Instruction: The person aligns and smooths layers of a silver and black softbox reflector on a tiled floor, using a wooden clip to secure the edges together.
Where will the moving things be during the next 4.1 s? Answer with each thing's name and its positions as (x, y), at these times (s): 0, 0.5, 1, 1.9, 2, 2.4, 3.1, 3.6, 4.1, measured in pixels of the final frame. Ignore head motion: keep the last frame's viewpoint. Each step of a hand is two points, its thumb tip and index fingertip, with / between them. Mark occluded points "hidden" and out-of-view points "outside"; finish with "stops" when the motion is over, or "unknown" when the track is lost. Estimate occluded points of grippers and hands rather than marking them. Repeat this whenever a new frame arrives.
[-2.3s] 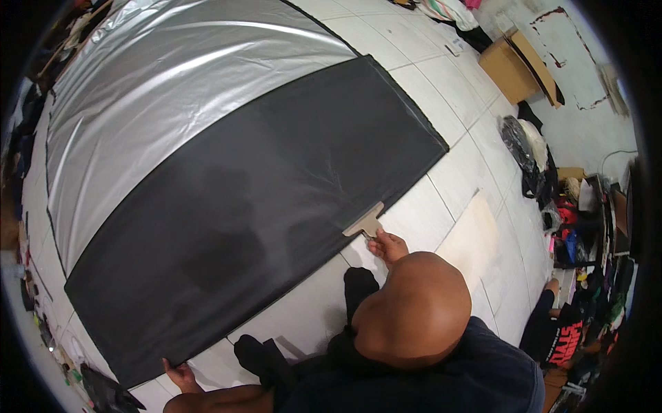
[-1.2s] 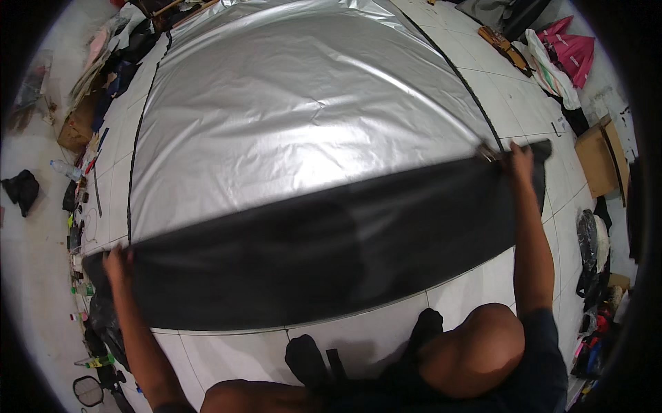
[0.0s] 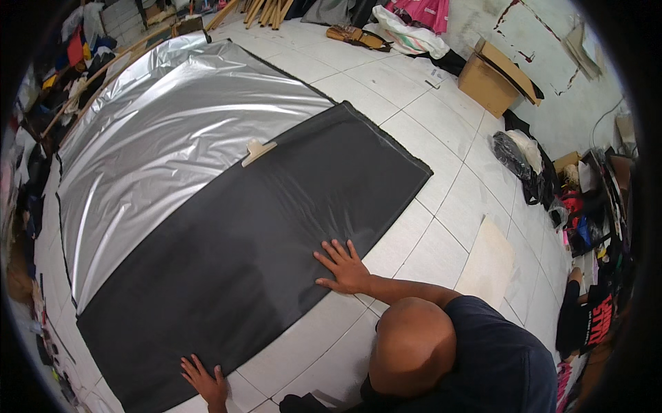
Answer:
silver and black fabric sheet: (228, 206) (206, 218) (179, 263) (191, 274) (163, 295) (167, 299) (242, 242) stops
left hand: (219, 366)/(194, 356) (179, 390)/(181, 389) (185, 400)/(185, 397) outside outside outside outside (241, 409)/(213, 410) (236, 409)/(203, 404)
right hand: (322, 281)/(321, 253) (374, 228)/(379, 231) (397, 216)/(388, 217) (278, 221)/(272, 204) (239, 223)/(230, 206) (228, 214)/(228, 207) (303, 294)/(284, 279) (389, 250)/(398, 229) (374, 164)/(380, 156)

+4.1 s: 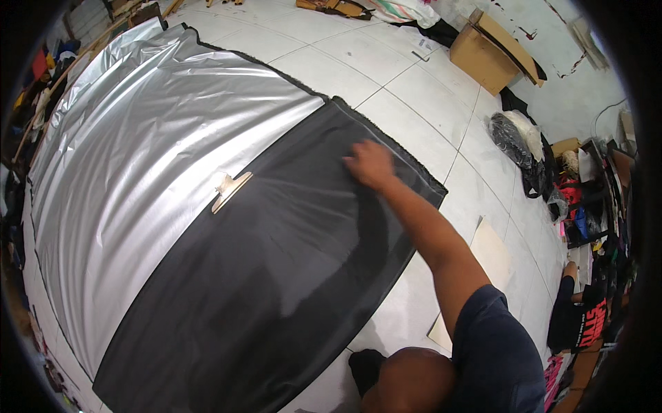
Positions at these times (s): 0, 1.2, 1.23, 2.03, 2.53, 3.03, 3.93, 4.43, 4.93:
silver and black fabric sheet: (217, 232) (214, 270) (222, 268) (214, 259) (199, 307) (208, 290) (174, 234) (178, 265) (165, 283)
large metal bulldog clip: (230, 190) (394, 305) (401, 309) (379, 296) (417, 294) (217, 184) stops
left hand: outside outside outside outside outside (117, 398)/(117, 404) (210, 400)/(184, 395) outside outside
right hand: (348, 164)/(357, 152) (396, 297)/(405, 292) (405, 303)/(411, 299) (397, 292)/(388, 297) (445, 237)/(446, 229) (320, 188)/(339, 151) (292, 307)/(285, 273) (325, 313)/(324, 283) (386, 229)/(379, 230)

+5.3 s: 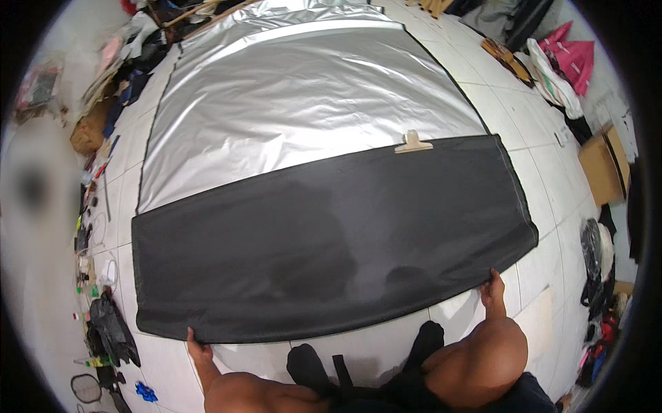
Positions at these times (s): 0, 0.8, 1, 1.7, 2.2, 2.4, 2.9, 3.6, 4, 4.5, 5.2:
silver and black fabric sheet: (321, 191) (387, 180) (387, 180) (319, 199) (352, 203) (352, 203) (352, 203) (326, 188) (331, 218) (322, 205) (337, 150)
large metal bulldog clip: (413, 145) (413, 145) (413, 145) (422, 148) (470, 264) (484, 316) (471, 290) (473, 287) (511, 292) (418, 126) (418, 126)
left hand: (187, 327)/(194, 322) (256, 323)/(229, 312) (253, 321)/(228, 309) (261, 326)/(232, 314) (249, 325)/(230, 318) (224, 326)/(207, 321) (208, 321)/(191, 318) (200, 330)/(204, 327) (180, 353)/(173, 346) (172, 228)/(165, 233) (261, 270)/(241, 252)
right hand: (493, 271)/(486, 269) (503, 253)/(516, 248) (528, 223)/(537, 225) (424, 122)/(426, 123) (479, 253)/(485, 260) (498, 318)/(490, 320) (477, 301)/(468, 306) (501, 265)/(497, 263) (542, 262)/(543, 256) (456, 187)/(466, 180) (407, 238)/(416, 212)

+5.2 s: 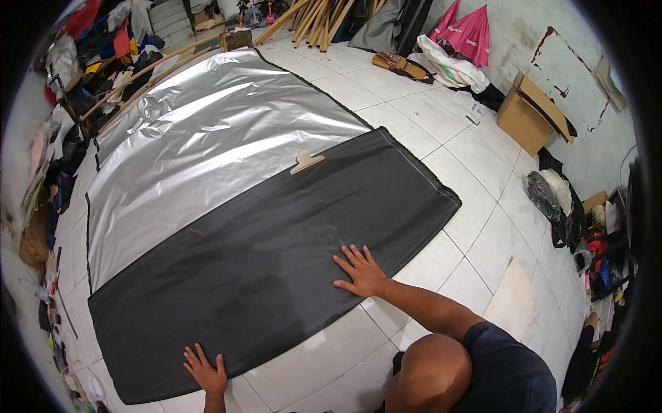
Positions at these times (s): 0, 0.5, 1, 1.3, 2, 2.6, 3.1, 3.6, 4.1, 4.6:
silver and black fabric sheet: (248, 222) (242, 239) (214, 251) (225, 250) (200, 282) (198, 287) (252, 260) (261, 245) (264, 239) (288, 256)
large metal bulldog clip: (305, 161) (305, 161) (305, 161) (305, 161) (305, 161) (305, 161) (305, 161) (316, 190) (375, 271) (427, 324)
left hand: (219, 358)/(195, 346) (233, 375)/(207, 365) (180, 387)/(187, 386) (193, 390)/(195, 389) (211, 389)/(187, 387) (156, 407)/outside (238, 376)/(214, 364) unknown
right hand: (337, 285)/(337, 256) (351, 297)/(355, 268) (419, 251)/(414, 257) (435, 254)/(430, 256) (387, 281)/(393, 257) (382, 294)/(385, 268) (340, 217)/(343, 201) (307, 167)/(319, 171) (372, 257)/(389, 259) (440, 327)/(437, 335)

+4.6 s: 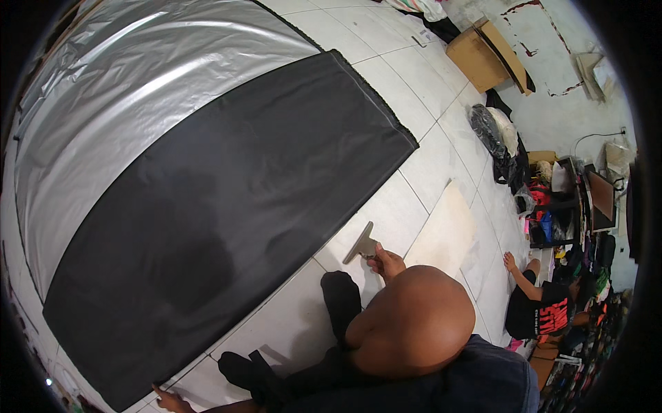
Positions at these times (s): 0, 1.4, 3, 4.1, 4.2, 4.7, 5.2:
silver and black fabric sheet: (202, 170) (164, 268) (109, 196) (157, 174) (174, 162) (219, 122) (219, 122)
large metal bulldog clip: (361, 244) (418, 174) (233, 92) (233, 92) (233, 92) (233, 92) (226, 101)
left hand: (150, 385)/(158, 389) outside (165, 325)/(141, 322) (146, 383)/(138, 389) (154, 376)/(140, 385) (190, 347)/(164, 347) (195, 351)/(167, 350)
right hand: (376, 247)/(373, 255) (434, 128)/(436, 117) (297, 204)/(302, 177) (393, 173)/(394, 172) (381, 177)/(394, 170) (374, 169)/(388, 155) (226, 96)/(233, 74)

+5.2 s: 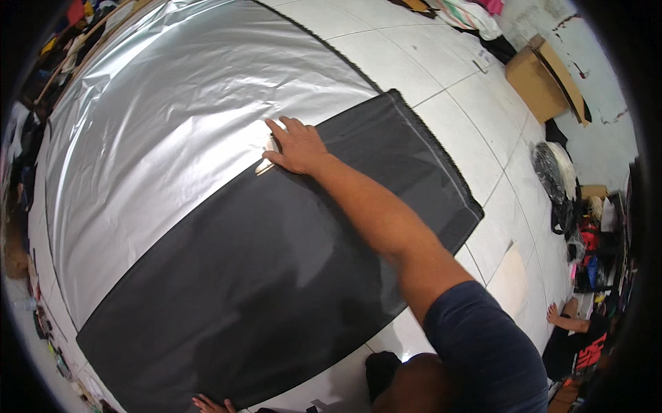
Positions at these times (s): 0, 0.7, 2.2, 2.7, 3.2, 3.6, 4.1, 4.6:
silver and black fabric sheet: (238, 217) (238, 217) (200, 260) (215, 353) (198, 268) (176, 225) (175, 195) (190, 202)
large metal bulldog clip: (267, 158) (355, 286) (415, 296) (484, 319) (222, 143) stops
left hand: (229, 397)/(201, 392) (225, 393)/(200, 390) (173, 402)/(174, 395) outside (170, 373)/(149, 367) (204, 372)/(177, 364) (183, 346)/(159, 334) (192, 360)/(168, 350)
right hand: (267, 152)/(274, 122) (347, 248)/(367, 241) (463, 239)/(457, 235) (519, 222)/(513, 215) (353, 275)/(354, 251) (320, 307)/(318, 277) (295, 275)/(295, 238) (311, 297)/(314, 260)

